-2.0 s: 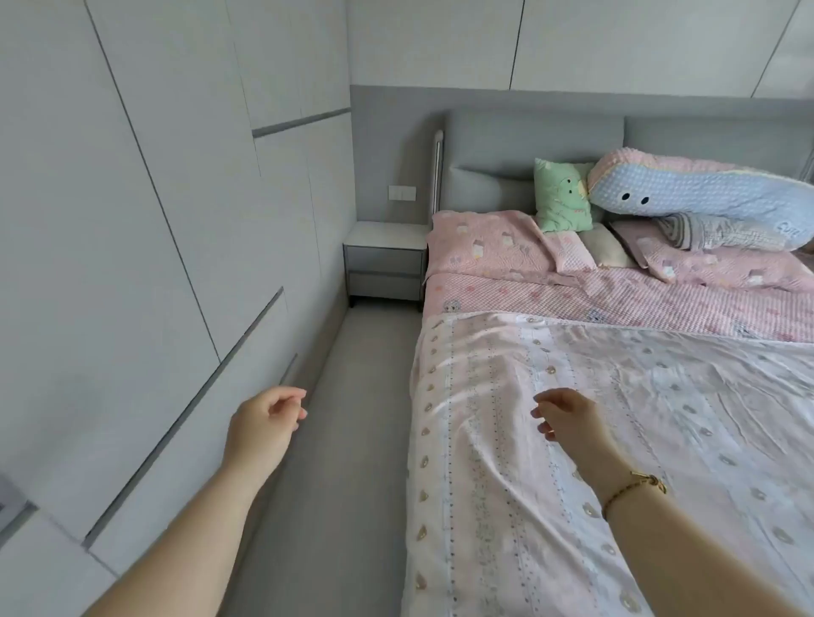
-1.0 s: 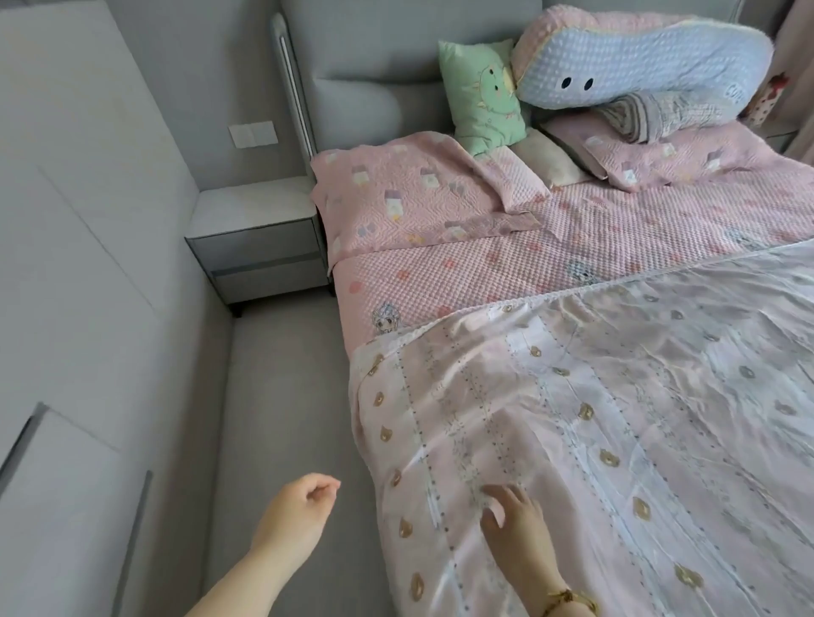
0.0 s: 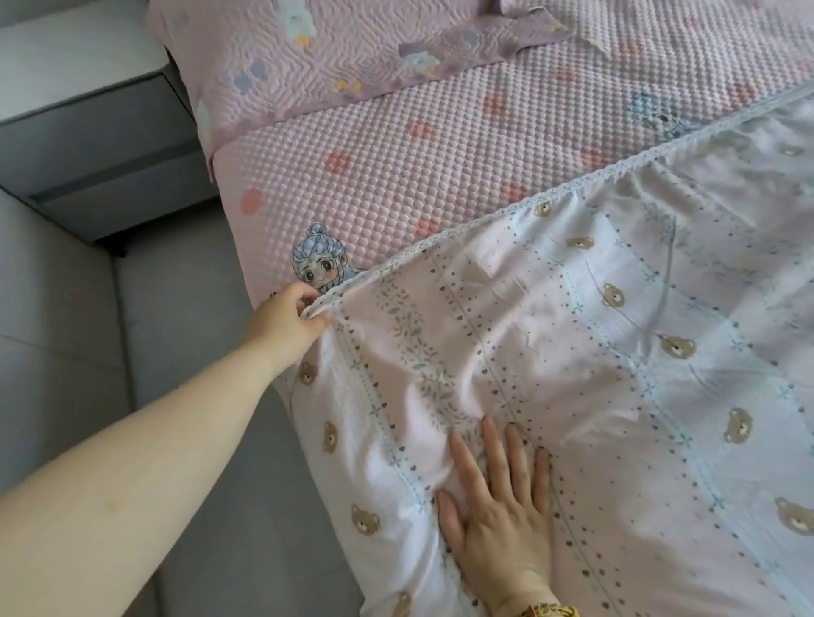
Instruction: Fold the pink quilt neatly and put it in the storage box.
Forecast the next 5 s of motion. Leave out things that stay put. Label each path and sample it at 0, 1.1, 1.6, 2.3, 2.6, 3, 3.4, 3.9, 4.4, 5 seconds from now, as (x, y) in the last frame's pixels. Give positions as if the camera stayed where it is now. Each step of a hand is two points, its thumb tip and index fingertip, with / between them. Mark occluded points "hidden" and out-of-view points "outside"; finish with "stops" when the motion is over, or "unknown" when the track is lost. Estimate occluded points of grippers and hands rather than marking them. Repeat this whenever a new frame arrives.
pink quilt with bear pattern: (610, 394) (595, 381) (767, 461) outside outside outside outside outside outside outside
left hand: (330, 309)/(323, 298) (266, 345)/(260, 355) outside outside unknown
right hand: (447, 472)/(464, 407) (441, 465)/(450, 410) (414, 508)/(400, 518) outside outside/(463, 605) outside/(324, 567) unknown

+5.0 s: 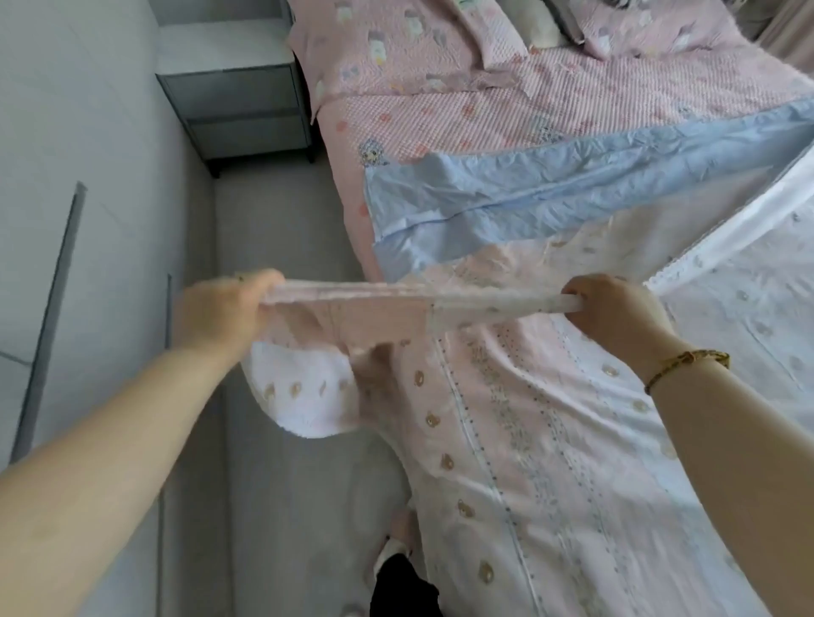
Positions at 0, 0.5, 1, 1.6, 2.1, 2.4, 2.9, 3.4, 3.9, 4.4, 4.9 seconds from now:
pink quilt with bear pattern: (598, 407) (658, 527) (763, 521) (756, 515) (722, 478) (770, 477) (776, 430) (803, 429) outside outside outside
left hand: (273, 291)/(275, 282) (298, 533)/(296, 527) outside outside outside outside (753, 579)/(732, 555) (795, 586)/(773, 563) outside/(787, 611) outside/(780, 593) outside
right hand: (572, 292)/(560, 297) (628, 442)/(610, 438) outside/(668, 606) outside outside outside (805, 561)/(763, 531) outside outside outside outside

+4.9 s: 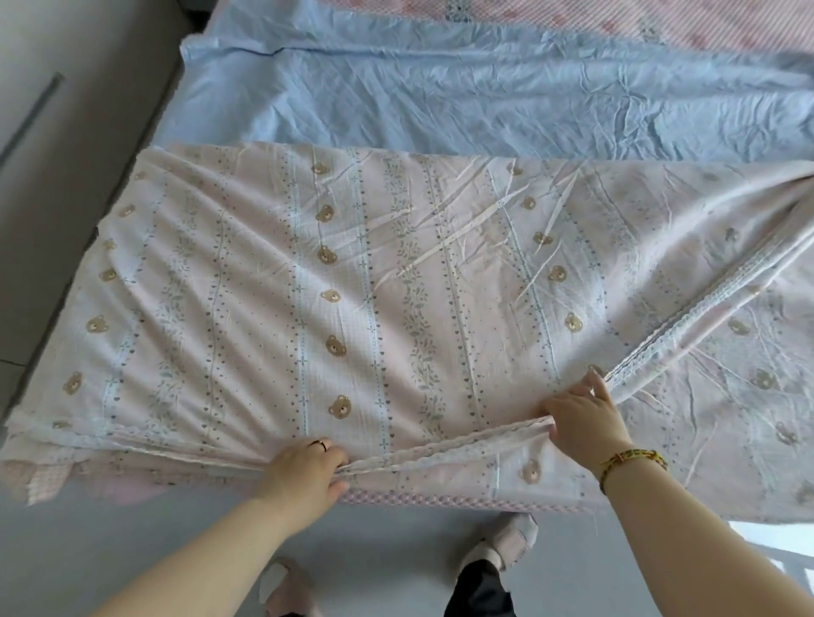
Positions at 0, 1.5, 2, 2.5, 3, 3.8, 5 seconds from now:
pink quilt with bear pattern: (458, 324) (630, 335) (733, 329) outside outside outside outside
left hand: (358, 461)/(358, 441) (566, 480)/(555, 463) (787, 435)/(761, 421) outside outside outside outside
right hand: (551, 406)/(535, 400) (771, 541)/(748, 507) outside outside outside outside outside

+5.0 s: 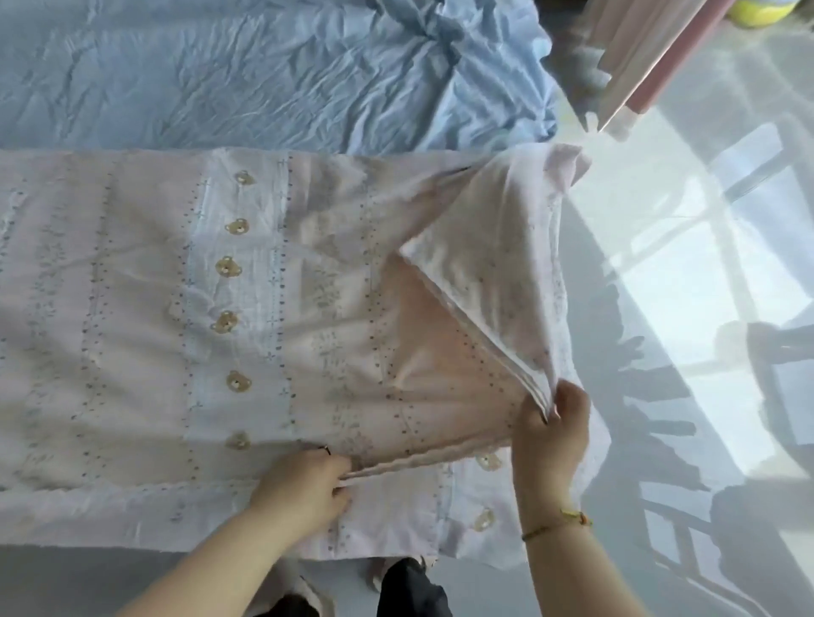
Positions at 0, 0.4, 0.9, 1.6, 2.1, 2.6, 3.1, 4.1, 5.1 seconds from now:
pink quilt with bear pattern: (299, 343) (331, 346) (419, 336) (512, 368) (547, 382) (558, 397) (553, 382) (512, 283) (295, 256)
left hand: (358, 468)/(337, 485) (406, 481)/(402, 473) (424, 527)/(432, 500) (589, 485)/(579, 482) (670, 507)/(670, 517) (650, 513)/(643, 530) (662, 546)/(646, 551) (634, 365)/(657, 365) (539, 304)/(671, 239)
right hand: (534, 396)/(535, 390) (552, 407)/(557, 394) (572, 510)/(557, 503) (565, 570)/(564, 553) (562, 502)/(558, 502) (637, 527)/(646, 520) (655, 526)/(679, 529) (709, 447)/(739, 430) (591, 312)/(541, 283)

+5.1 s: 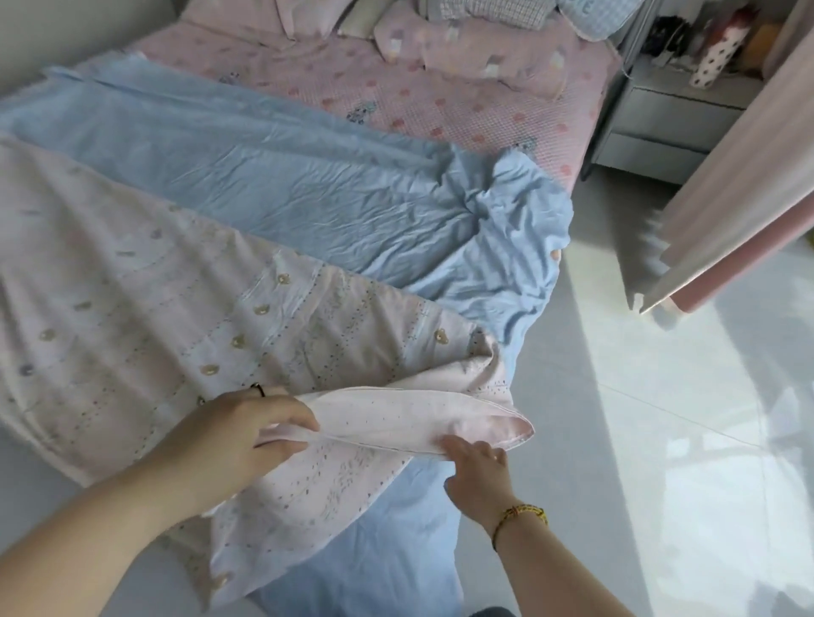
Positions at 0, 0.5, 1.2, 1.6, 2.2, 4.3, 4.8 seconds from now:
pink quilt with bear pattern: (216, 343) (270, 315) (401, 419) (447, 454) (572, 305) hidden hidden
left hand: (312, 429)/(335, 420) (341, 413)/(377, 393) outside outside outside unknown
right hand: (455, 468)/(435, 426) (528, 372)/(510, 373) (664, 229)/(642, 217) (681, 277)/(660, 286) (714, 193)/(686, 217) unknown

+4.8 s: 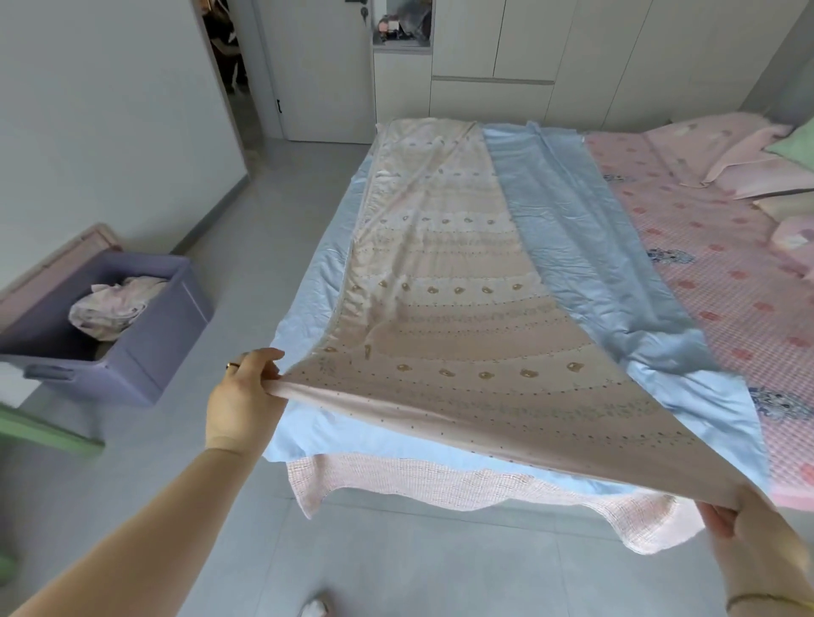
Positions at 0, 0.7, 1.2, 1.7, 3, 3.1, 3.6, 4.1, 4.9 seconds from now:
pink quilt with bear pattern: hidden (445, 279) (444, 301) (438, 321) (436, 318) (434, 316) (441, 303) (463, 297) (460, 309)

